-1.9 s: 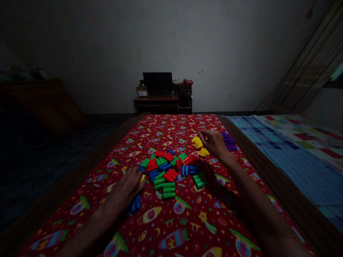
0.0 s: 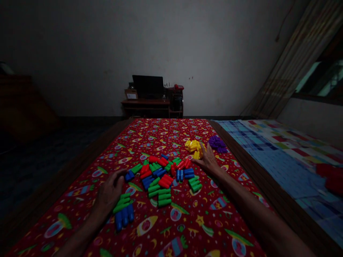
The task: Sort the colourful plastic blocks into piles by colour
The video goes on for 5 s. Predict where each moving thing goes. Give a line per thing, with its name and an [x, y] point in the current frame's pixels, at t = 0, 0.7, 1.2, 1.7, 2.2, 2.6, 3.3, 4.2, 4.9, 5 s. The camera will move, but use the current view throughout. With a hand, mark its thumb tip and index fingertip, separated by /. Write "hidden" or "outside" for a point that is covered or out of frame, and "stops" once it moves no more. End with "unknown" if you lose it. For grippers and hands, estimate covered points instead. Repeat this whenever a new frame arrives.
bunch of yellow blocks: [194, 148] [188, 143] [187, 142] [198, 142] [190, 141] [190, 140] [194, 140] stops
red plastic block: hidden hidden hidden hidden hidden hidden hidden hidden [187, 170] [194, 168]
bunch of mixed-colour blocks: [162, 178] [162, 178] [162, 178] [162, 178] [162, 178] [162, 178] [161, 177] [163, 190] [172, 191] [172, 191]
left hand: [123, 177]/[126, 172] [124, 179]/[127, 174] [124, 179]/[128, 174] [123, 179]/[128, 175] [124, 179]/[127, 175] [124, 179]/[127, 175] [131, 168]/[132, 160] [159, 209]/[153, 179] [149, 163]/[150, 160] [145, 162]/[146, 160]
right hand: [192, 160]/[199, 143] [185, 150]/[190, 141] [185, 146]/[190, 137] [180, 143]/[181, 144] [186, 145]/[190, 134] [187, 147]/[191, 136] [183, 156]/[178, 151] [173, 196]/[174, 174] [186, 166]/[183, 165] [194, 163]/[190, 161]

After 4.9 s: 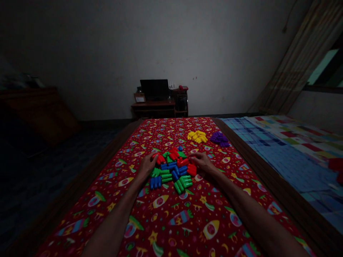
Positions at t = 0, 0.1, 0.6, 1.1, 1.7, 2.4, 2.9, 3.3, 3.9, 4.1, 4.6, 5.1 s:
red plastic block: [191, 160] [197, 158] [224, 148] [228, 151] [228, 151] [228, 151] [228, 151] [228, 151] hidden hidden hidden hidden
red plastic block: [158, 157] [155, 157] [151, 151] [202, 152] [224, 146] hidden hidden hidden hidden hidden hidden hidden
red plastic block: [161, 161] [161, 161] [161, 161] [169, 158] [169, 152] [221, 151] [220, 152] stops
red plastic block: [174, 155] [174, 155] [174, 155] [174, 155] [174, 155] [174, 155] [173, 149] stops
red plastic block: hidden hidden hidden hidden hidden hidden hidden [188, 156] [227, 151] [227, 153] [231, 155] [231, 155]
red plastic block: hidden hidden hidden hidden hidden hidden hidden hidden [181, 160] [181, 160] [187, 158] [223, 149]
left hand: [159, 155]/[159, 154] [156, 154]/[156, 153] [156, 151]/[153, 150] [174, 158]/[173, 153] [171, 155]/[168, 146] [170, 158]/[172, 152] [171, 155]/[170, 155] [182, 156]/[182, 159] [179, 163]/[181, 159] [180, 163]/[180, 160] [185, 158]/[186, 158] [169, 148]/[170, 144]
right hand: [191, 157]/[188, 157] [197, 155]/[194, 154] [222, 146]/[218, 143] [200, 152]/[199, 155] [221, 144]/[220, 146] [220, 150]/[220, 153] [200, 152]/[197, 151] [188, 159]/[184, 153] [226, 152]/[223, 153] [227, 148]/[225, 147] [187, 161]/[183, 154] [227, 148]/[226, 150]

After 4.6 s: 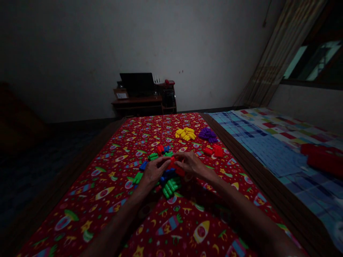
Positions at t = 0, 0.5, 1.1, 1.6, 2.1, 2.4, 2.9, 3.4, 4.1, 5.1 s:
red plastic block: [160, 149] [159, 149] [174, 153] [213, 146] hidden hidden hidden hidden hidden hidden
red plastic block: [174, 161] [212, 146] [212, 146] hidden hidden hidden hidden hidden hidden hidden
red plastic block: [170, 164] [170, 164] [170, 164] [172, 162] [173, 161] [192, 151] [214, 147] hidden hidden hidden
red plastic block: [180, 171] [180, 171] [180, 171] [180, 171] [180, 171] [180, 171] [180, 167] [180, 167] [182, 167] [186, 161]
bunch of mixed-colour blocks: [166, 178] [166, 178] [166, 178] [166, 178] [166, 178] [166, 178] [166, 178] [166, 178] [166, 178] [159, 174]
left hand: [172, 160]/[173, 159] [155, 149]/[157, 145] [174, 161]/[173, 143] [171, 163]/[172, 160] [173, 163]/[171, 162] [179, 166]/[179, 159] [180, 171]/[181, 163] [179, 170]/[180, 161] [182, 172]/[183, 159] [149, 153]/[153, 152]
right hand: [174, 163]/[170, 156] [216, 144]/[215, 146] [177, 153]/[175, 155] [219, 148]/[216, 147] [180, 158]/[177, 155] [189, 152]/[186, 151] [217, 147]/[215, 146] [213, 162]/[208, 160] [208, 157]/[205, 155] [183, 157]/[179, 155]

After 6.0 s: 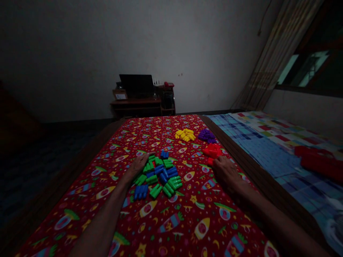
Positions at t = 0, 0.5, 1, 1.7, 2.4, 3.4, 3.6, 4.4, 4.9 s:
red plastic block: [211, 161] [215, 155] hidden hidden hidden hidden hidden hidden hidden
red plastic block: [154, 164] [154, 164] [154, 164] [152, 172] [176, 151] [175, 163] [199, 141] [220, 146] [220, 146]
bunch of mixed-colour blocks: [159, 176] [159, 176] [161, 177] [158, 186] [165, 186] [163, 187] stops
left hand: [151, 154]/[155, 154] [151, 155]/[156, 157] [154, 157]/[159, 156] [146, 166]/[151, 163] [145, 164]/[149, 163] [154, 165]/[152, 165] [152, 166]/[152, 165] [148, 164]/[151, 161] [147, 164]/[151, 161]
right hand: [215, 166]/[215, 169] [219, 147]/[217, 147] [180, 158]/[178, 156] [158, 167]/[156, 168] [176, 147]/[176, 149] [178, 161]/[175, 161] [198, 143]/[194, 140] [187, 155]/[181, 152] [179, 156]/[175, 155]

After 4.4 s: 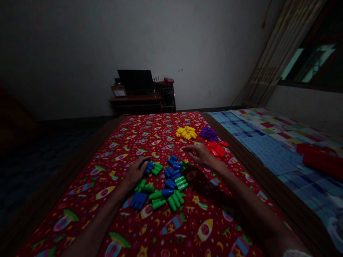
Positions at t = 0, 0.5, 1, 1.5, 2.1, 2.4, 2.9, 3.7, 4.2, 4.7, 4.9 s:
blue plastic block: [173, 160] [173, 160] [173, 160] [173, 160] [173, 160] [173, 160] [179, 149] stops
blue plastic block: [149, 168] [149, 168] [148, 168] [149, 168] [148, 168] [150, 168] [150, 170] [187, 147] [189, 149] hidden hidden
blue plastic block: hidden [168, 172] [168, 172] [168, 172] [168, 172] [168, 172] [168, 172] [168, 172] [167, 173] [184, 145] [188, 146]
left hand: [148, 162]/[152, 159] [148, 162]/[151, 159] [147, 162]/[152, 160] [148, 162]/[152, 160] [148, 163]/[152, 161] [148, 162]/[152, 161] [154, 175]/[156, 164] [156, 169]/[158, 163] [151, 167]/[153, 160] [161, 188]/[167, 184] [161, 182]/[164, 174]
right hand: [189, 153]/[182, 150] [181, 155]/[176, 153] unknown

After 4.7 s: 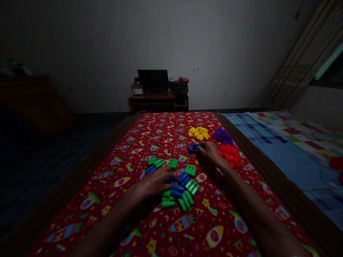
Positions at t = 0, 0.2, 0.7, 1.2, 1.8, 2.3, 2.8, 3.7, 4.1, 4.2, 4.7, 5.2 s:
blue plastic block: [169, 179] [170, 176] [180, 157] hidden hidden [201, 153] hidden hidden hidden hidden hidden hidden
blue plastic block: [183, 178] [183, 178] [183, 178] [181, 179] [189, 157] [189, 158] [188, 160] [188, 160] [187, 158] hidden hidden hidden
blue plastic block: [151, 170] [151, 170] [151, 170] [151, 170] [156, 159] [171, 162] [198, 149] [198, 148] hidden hidden hidden hidden
blue plastic block: [177, 191] [177, 191] [177, 191] [177, 191] [177, 191] [177, 191] [179, 189] [173, 169] [174, 170] [174, 170] [174, 169] [186, 147]
left hand: [171, 185]/[177, 182] [171, 179]/[175, 172] [169, 160]/[170, 158] [149, 176]/[150, 172] [158, 161]/[156, 164] [169, 166]/[169, 164] [176, 195]/[180, 185] [171, 168]/[172, 162] [172, 169]/[173, 163] [172, 169]/[173, 163] [171, 167]/[173, 160] [167, 164]/[169, 159]
right hand: [198, 148]/[198, 150] [201, 145]/[202, 146] [180, 160]/[178, 159] [186, 168]/[184, 165] [188, 155]/[187, 153] [176, 164]/[174, 161] [198, 147]/[200, 147] [198, 148]/[199, 148] [186, 160]/[182, 155] [188, 157]/[186, 154] [189, 152]/[187, 147] [189, 148]/[188, 149]

